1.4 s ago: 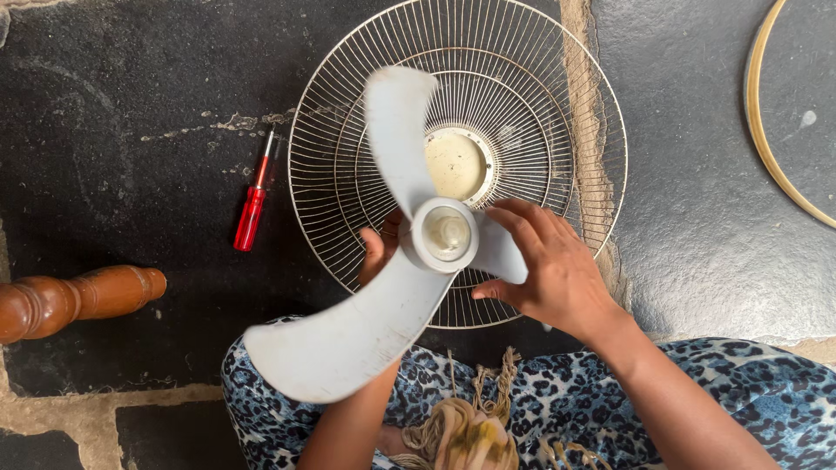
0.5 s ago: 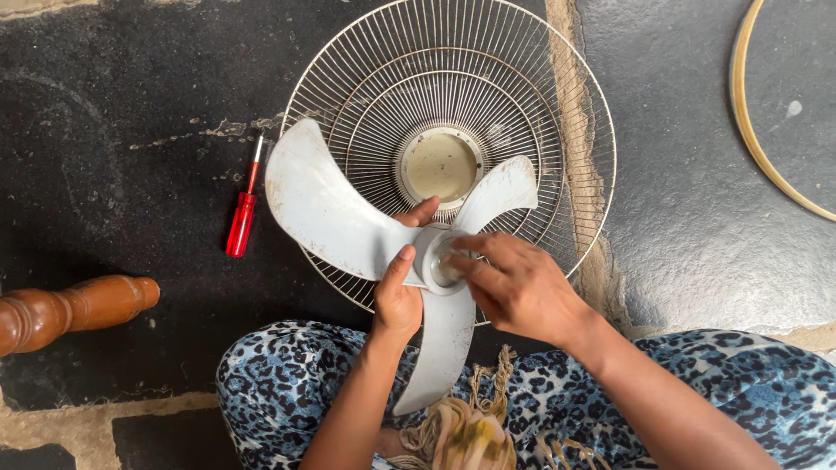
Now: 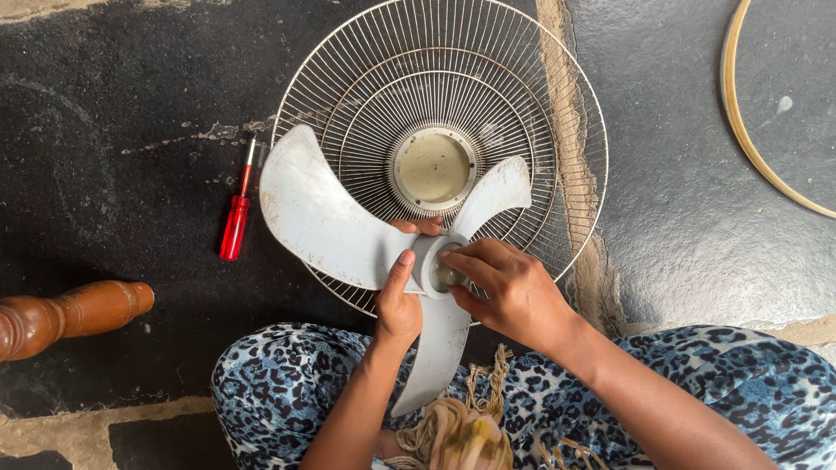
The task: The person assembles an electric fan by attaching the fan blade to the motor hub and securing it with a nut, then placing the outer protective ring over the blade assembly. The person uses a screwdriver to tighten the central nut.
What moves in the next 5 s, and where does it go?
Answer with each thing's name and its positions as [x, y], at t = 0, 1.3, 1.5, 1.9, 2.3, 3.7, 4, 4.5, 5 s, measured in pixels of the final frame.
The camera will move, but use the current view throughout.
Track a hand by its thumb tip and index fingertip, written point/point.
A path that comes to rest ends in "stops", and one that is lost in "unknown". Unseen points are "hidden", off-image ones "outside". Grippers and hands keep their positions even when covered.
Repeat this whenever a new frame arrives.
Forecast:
left hand: [410, 253]/[415, 227] [407, 246]/[416, 223] [409, 247]/[420, 225] [415, 252]/[430, 228] [413, 251]/[429, 228] [417, 256]/[432, 231] [418, 257]/[432, 231] [418, 259]/[432, 233] [407, 254]/[423, 230]
right hand: [457, 290]/[445, 257] [443, 284]/[477, 261] [441, 284]/[480, 266] [444, 281]/[484, 285] [446, 278]/[484, 282] [447, 283]/[486, 293] [449, 291]/[486, 272] [447, 279]/[481, 289] [445, 291]/[464, 255]

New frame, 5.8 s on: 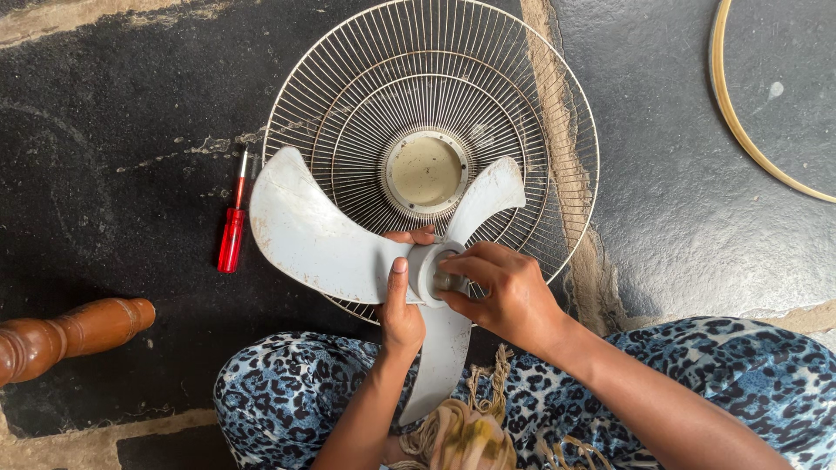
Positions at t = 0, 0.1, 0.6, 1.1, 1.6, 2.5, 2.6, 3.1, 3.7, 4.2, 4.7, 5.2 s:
grey three-blade fan propeller: [428, 272] [429, 272] [432, 272] [439, 262] [422, 259] [400, 196] [399, 193] [417, 184] [429, 177] [445, 188] [453, 184] [439, 195]
cream plastic cap nut: [447, 272] [447, 272] [449, 270] [454, 263] [459, 266] [558, 179] [559, 178] [561, 176] [498, 279] [509, 306] [502, 197] [448, 198]
round wire fan grille: [428, 167] [428, 167] [428, 167] [428, 167] [428, 167] [428, 167] [428, 167] [428, 167] [431, 180] [439, 191] [434, 189] [414, 198]
left hand: [399, 261]/[416, 236] [398, 261]/[416, 236] [404, 260]/[417, 236] [436, 262]/[421, 233] [402, 251]/[395, 235] [419, 260]/[371, 211] [416, 261]/[369, 210] [432, 258]/[395, 208] [451, 282]/[409, 228] [476, 298]/[420, 237] [449, 296]/[434, 236] [469, 275]/[416, 215]
right hand: [448, 297]/[448, 267] [442, 295]/[451, 264] [437, 290]/[464, 265] [446, 287]/[471, 265] [467, 285]/[475, 256] [563, 192]/[565, 172] [565, 191]/[567, 172] [567, 189]/[570, 170] [507, 283]/[505, 265] [523, 298]/[522, 291] [505, 211]/[508, 186] [459, 215]/[461, 187]

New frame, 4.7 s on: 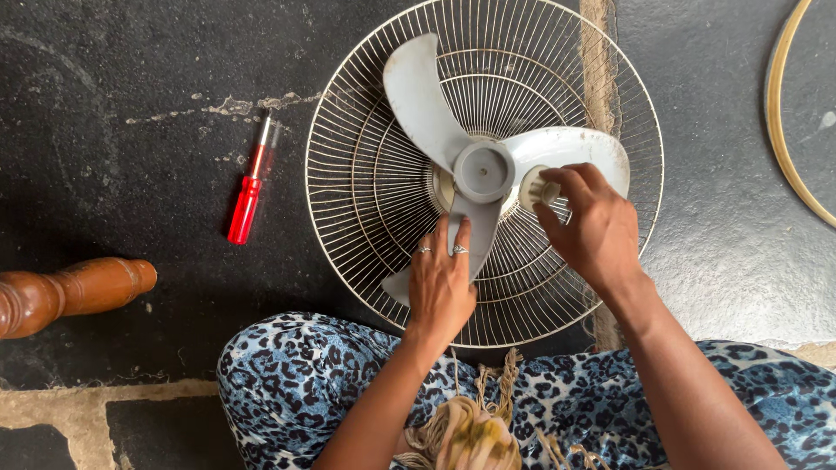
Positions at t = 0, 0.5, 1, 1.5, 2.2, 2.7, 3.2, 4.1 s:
cream plastic cap nut: [539, 189] [486, 184] [484, 184] [479, 183] [479, 183] [485, 189] stops
round wire fan grille: [483, 174] [499, 180] stops
left hand: [465, 285]/[458, 223] [492, 266]/[447, 199] [497, 267]/[464, 203] [497, 265]/[465, 201] [494, 267]/[465, 203] [501, 274]/[476, 209] stops
right hand: [541, 204]/[548, 179] [496, 203]/[502, 174] [486, 195]/[490, 172] [481, 200]/[476, 173] [474, 202]/[488, 170] [477, 195]/[484, 170] [501, 198]/[492, 186] [495, 198]/[484, 174]

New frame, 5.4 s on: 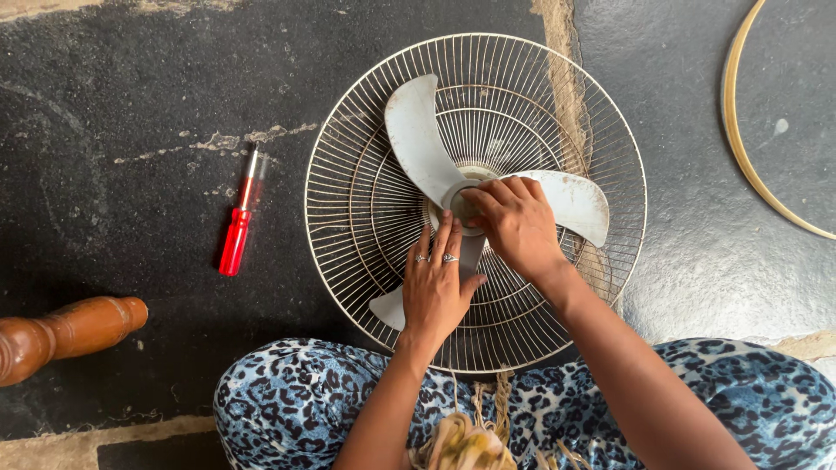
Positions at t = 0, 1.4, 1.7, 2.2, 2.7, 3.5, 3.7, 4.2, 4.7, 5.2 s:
grey three-blade fan propeller: [464, 204] [483, 183] [483, 183] [483, 183] [483, 183] [483, 183] [483, 183] [483, 183] [456, 171] [458, 184]
cream plastic cap nut: [466, 205] [480, 180] [480, 180] [480, 180] [480, 180] [480, 180] [480, 180] [480, 180] [480, 180] [462, 183]
left hand: [484, 277]/[454, 220] [522, 358]/[536, 315] [523, 359]/[521, 308] [530, 346]/[516, 308] [546, 353]/[541, 328] [526, 345]/[512, 304] [528, 337]/[516, 291] [529, 315]/[508, 270] [448, 224]/[421, 197] [452, 231]/[428, 201]
right hand: [473, 216]/[469, 192] [735, 275]/[762, 260] [707, 307]/[727, 288] [719, 396]/[743, 376] outside [523, 267]/[528, 218] [482, 293]/[483, 250] [518, 264]/[524, 224] [492, 241]/[507, 209] [481, 206]/[499, 192]

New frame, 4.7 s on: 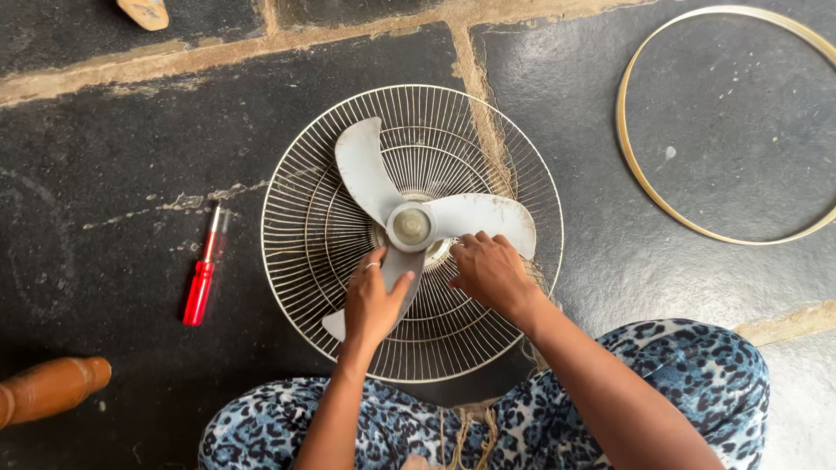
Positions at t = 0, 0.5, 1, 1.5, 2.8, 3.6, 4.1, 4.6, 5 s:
grey three-blade fan propeller: [410, 227] [414, 238] [405, 241] [392, 266] [399, 282] stops
cream plastic cap nut: [411, 226] [416, 237] [422, 243] [412, 269] [415, 283] stops
left hand: [408, 275]/[381, 252] [412, 281]/[388, 255] [408, 275]/[389, 246] [386, 276]/[367, 237] [380, 291]/[377, 251] [380, 295]/[386, 261] [390, 293]/[389, 255] [382, 292]/[373, 255] [384, 290]/[379, 251]
right hand: [449, 287]/[459, 257] [435, 257]/[449, 243] [425, 271]/[429, 233] [414, 291]/[411, 254] [409, 305]/[415, 270] [403, 304]/[432, 280] [407, 280]/[425, 312] [401, 306]/[432, 283] [402, 299]/[435, 297]

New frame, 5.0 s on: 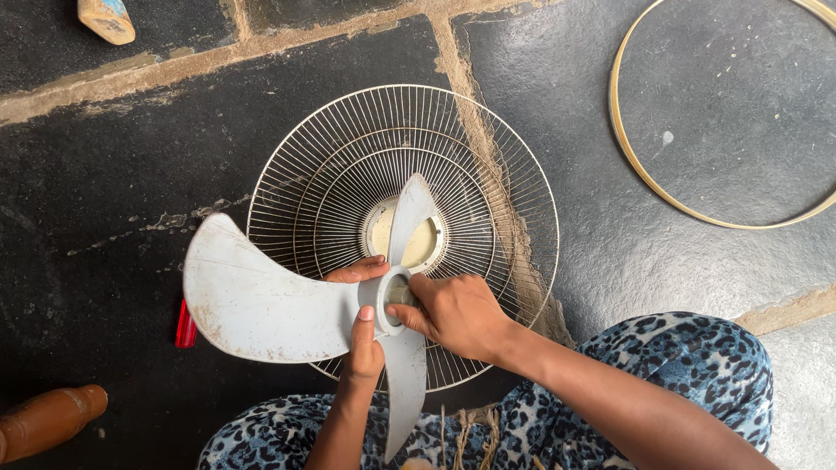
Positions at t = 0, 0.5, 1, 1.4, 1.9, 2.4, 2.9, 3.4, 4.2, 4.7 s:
right hand: [391, 313]/[427, 308] [396, 304]/[420, 331] [400, 322]/[420, 290] [399, 322]/[429, 303] [400, 313]/[428, 322] [410, 294]/[429, 335] [399, 312]/[434, 298] [401, 319]/[428, 300] [404, 300]/[440, 296] [415, 326]/[399, 304]

